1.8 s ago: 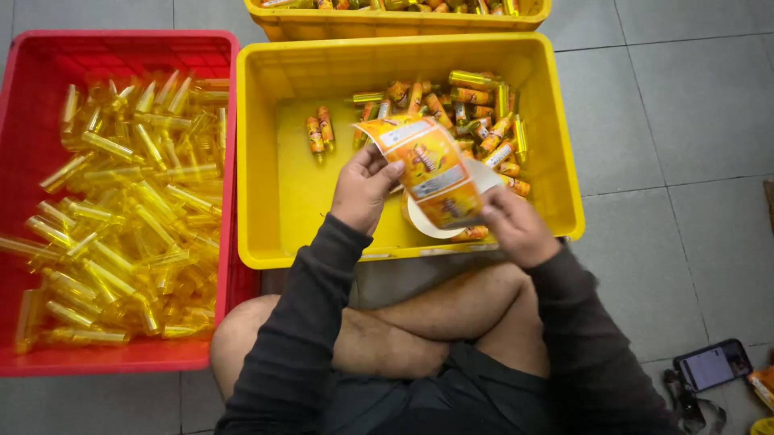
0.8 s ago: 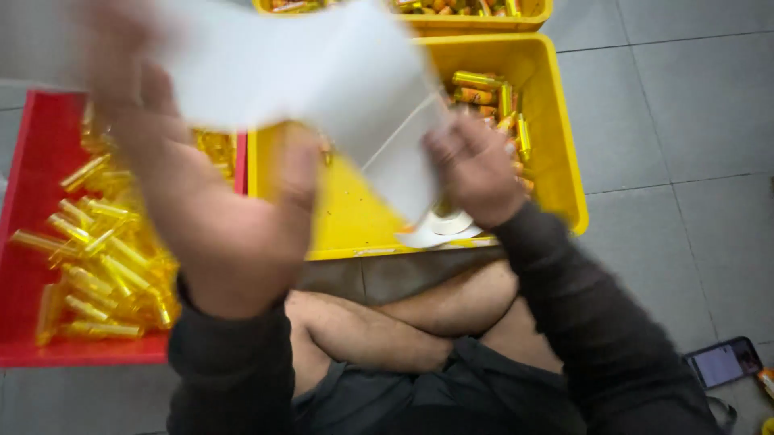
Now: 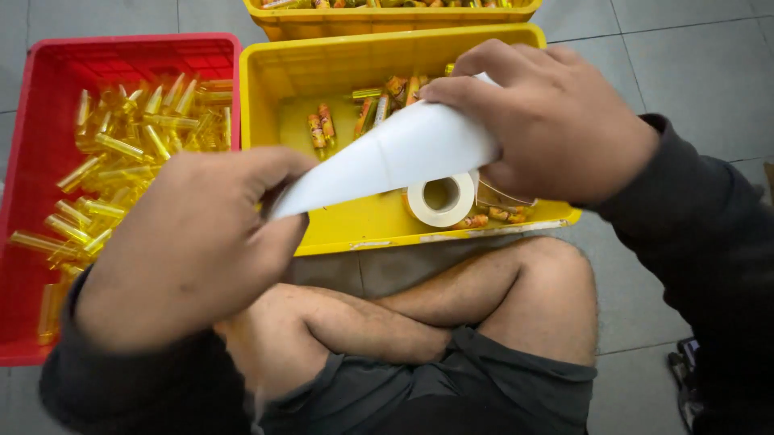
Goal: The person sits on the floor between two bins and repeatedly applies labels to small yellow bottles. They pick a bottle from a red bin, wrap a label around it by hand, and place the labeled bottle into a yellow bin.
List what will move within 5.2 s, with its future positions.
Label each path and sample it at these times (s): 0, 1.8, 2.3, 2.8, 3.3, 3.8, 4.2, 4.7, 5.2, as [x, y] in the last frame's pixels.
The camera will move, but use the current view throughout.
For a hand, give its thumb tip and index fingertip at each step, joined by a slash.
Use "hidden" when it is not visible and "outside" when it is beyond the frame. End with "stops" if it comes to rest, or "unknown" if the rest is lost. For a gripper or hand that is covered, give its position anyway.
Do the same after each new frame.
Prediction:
roll of orange labels with loose strip: [393, 157] [358, 142] [328, 157] [342, 148] [363, 149] [377, 167] [374, 174] [346, 161] [346, 165]
left hand: [284, 226]/[307, 187] [352, 208]/[354, 191] [280, 137]/[278, 131] [263, 37]/[253, 34] [370, 148]/[362, 135] [364, 117]/[360, 112] [360, 145]/[359, 141] [377, 169]/[379, 162] [374, 177]/[383, 167]

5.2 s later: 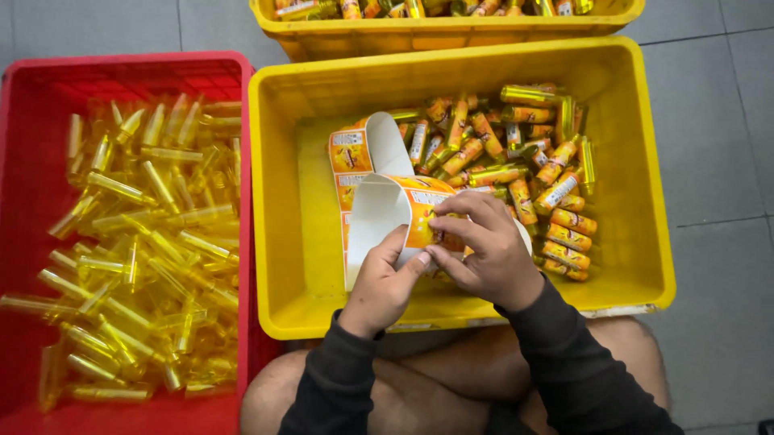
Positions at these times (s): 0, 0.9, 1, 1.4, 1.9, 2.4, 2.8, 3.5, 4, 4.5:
roll of orange labels with loose strip: [381, 199] [379, 194] [377, 196] [372, 194] [386, 204] [384, 201] [374, 183] stops
orange sticker label: [429, 215] [436, 214] [436, 215] [433, 218] [511, 173] [518, 169] [382, 221] [135, 322] [154, 291] [327, 280]
orange sticker label: hidden hidden hidden hidden [405, 192] [370, 192] hidden hidden [358, 238] [358, 238]
left hand: [427, 259]/[440, 245] [417, 245]/[429, 221] [416, 246]/[429, 225] [417, 249]/[429, 231] [376, 259]/[373, 223] [379, 251]/[350, 213] [376, 248]/[358, 201] [121, 357]/[97, 313] [178, 304]/[180, 298] [193, 312]/[155, 299]
right hand: [425, 244]/[430, 223] [432, 237]/[437, 224] [433, 236]/[436, 227] [436, 233]/[436, 232] [540, 175]/[532, 179] [545, 187]/[541, 192] [390, 270]/[411, 227] [179, 311]/[184, 307] [179, 295]/[185, 295] [348, 287]/[356, 297]

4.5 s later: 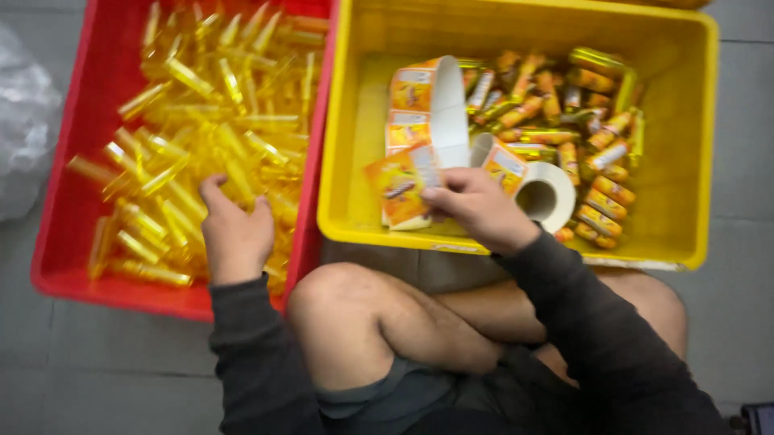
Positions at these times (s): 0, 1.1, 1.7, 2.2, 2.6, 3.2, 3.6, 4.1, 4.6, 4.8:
orange sticker label: [404, 181] [531, 152] [517, 165] [511, 168] stops
small yellow bottle: [239, 187] [485, 132] [482, 144] [491, 148] [491, 146] [491, 147] [489, 148] stops
left hand: [260, 199]/[224, 180] [481, 130]/[476, 112] [474, 137]/[473, 120] [480, 135]/[487, 121] [480, 137]/[489, 122] [480, 136]/[492, 122] [477, 138]/[489, 124] [474, 140]/[488, 126] [472, 143]/[488, 128] [470, 145]/[486, 130]
right hand: [424, 191]/[429, 203] [528, 154]/[524, 142] [521, 159]/[518, 157] [512, 165]/[511, 162] stops

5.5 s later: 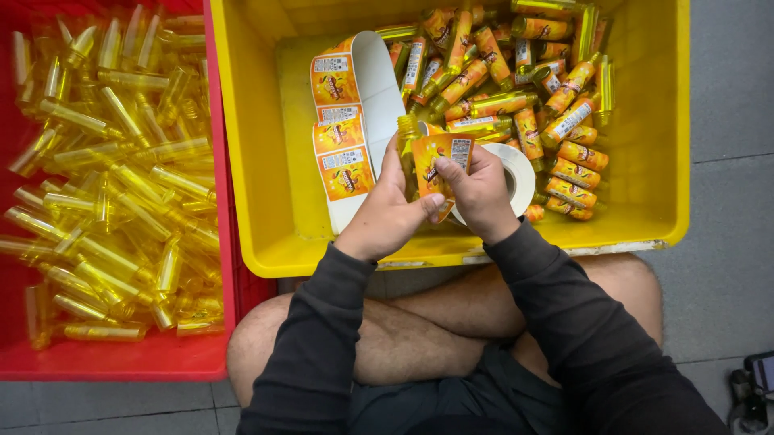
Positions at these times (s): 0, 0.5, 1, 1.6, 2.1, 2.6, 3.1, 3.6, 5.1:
orange sticker label: [439, 166] [433, 169] [424, 175] [426, 171] [422, 176] [429, 168] [419, 163] stops
left hand: [440, 198]/[412, 128] [420, 167]/[416, 127] [405, 149]/[419, 139] [431, 175]/[423, 140] [404, 147]/[416, 140] [433, 198]/[408, 134] [419, 177]/[406, 133] [408, 154]/[402, 128] [434, 194]/[413, 140]
right hand: [444, 162]/[440, 160] [448, 155]/[441, 158] [444, 157]/[441, 171] [447, 152]/[447, 170] [440, 160]/[442, 177] [454, 147]/[449, 163] [445, 154]/[444, 167] stops

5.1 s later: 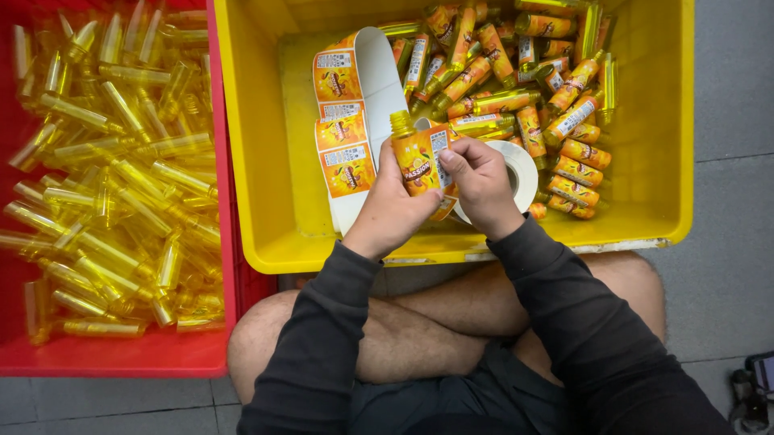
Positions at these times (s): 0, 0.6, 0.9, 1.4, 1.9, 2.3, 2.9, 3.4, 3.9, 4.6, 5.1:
orange sticker label: [422, 162] [412, 163] [411, 162] [413, 165] [409, 159] [406, 154] [405, 155] [407, 156] [415, 161] [397, 152] [401, 154]
small yellow bottle: [412, 157] [404, 156] [404, 156] [404, 156] [401, 150] [402, 149] [402, 151] [405, 151] [412, 155] [396, 147] [401, 148]
left hand: [436, 192]/[415, 137] [430, 168]/[421, 138] [421, 174]/[417, 140] [414, 155]/[406, 127] [409, 156]/[402, 135] [408, 154]/[407, 127] [423, 183]/[402, 128] [423, 187]/[402, 126] [429, 199]/[403, 128] [421, 189]/[391, 121] [421, 162]/[422, 139]
right hand: [445, 154]/[444, 167] [436, 160]/[436, 176] [435, 159]/[432, 176] [436, 158]/[434, 176] [425, 166]/[423, 173] [419, 167]/[421, 177] [424, 162]/[426, 173] [428, 162]/[430, 172] [451, 143]/[445, 154] [456, 139]/[450, 150] [456, 138]/[450, 150]

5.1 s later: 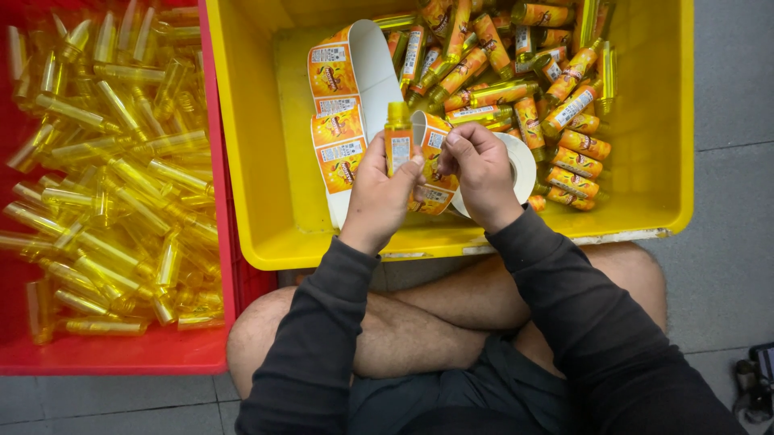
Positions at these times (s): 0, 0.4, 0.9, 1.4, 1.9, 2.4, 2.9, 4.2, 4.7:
roll of orange labels with loose strip: [362, 110] [362, 110] [362, 110] [362, 110] [376, 117] [387, 105] [390, 106] [371, 131] [365, 128]
orange sticker label: [399, 152] [393, 172] [382, 154] [398, 171] [511, 18] stops
small yellow bottle: [399, 146] [388, 164] [382, 149] [391, 157] [511, 18] stops
orange sticker label: [341, 166] [341, 166] [341, 166] [341, 166] [363, 160] [376, 124] [441, 114] [410, 143] [499, 122]
left hand: [418, 159]/[419, 136] [393, 134]/[410, 158] [405, 135]/[399, 138] [388, 132]/[394, 132] [371, 141]/[317, 117] [370, 142]/[348, 124] [426, 154]/[419, 135] [410, 177]/[425, 154] [404, 189]/[370, 120]
right hand: [453, 135]/[447, 147] [453, 134]/[447, 145] [434, 152]/[431, 161] [400, 203]/[399, 181] [504, 113]/[532, 96] [448, 142]/[453, 116] [458, 118]/[469, 105] [433, 149]/[429, 147] [533, 113]/[509, 119]

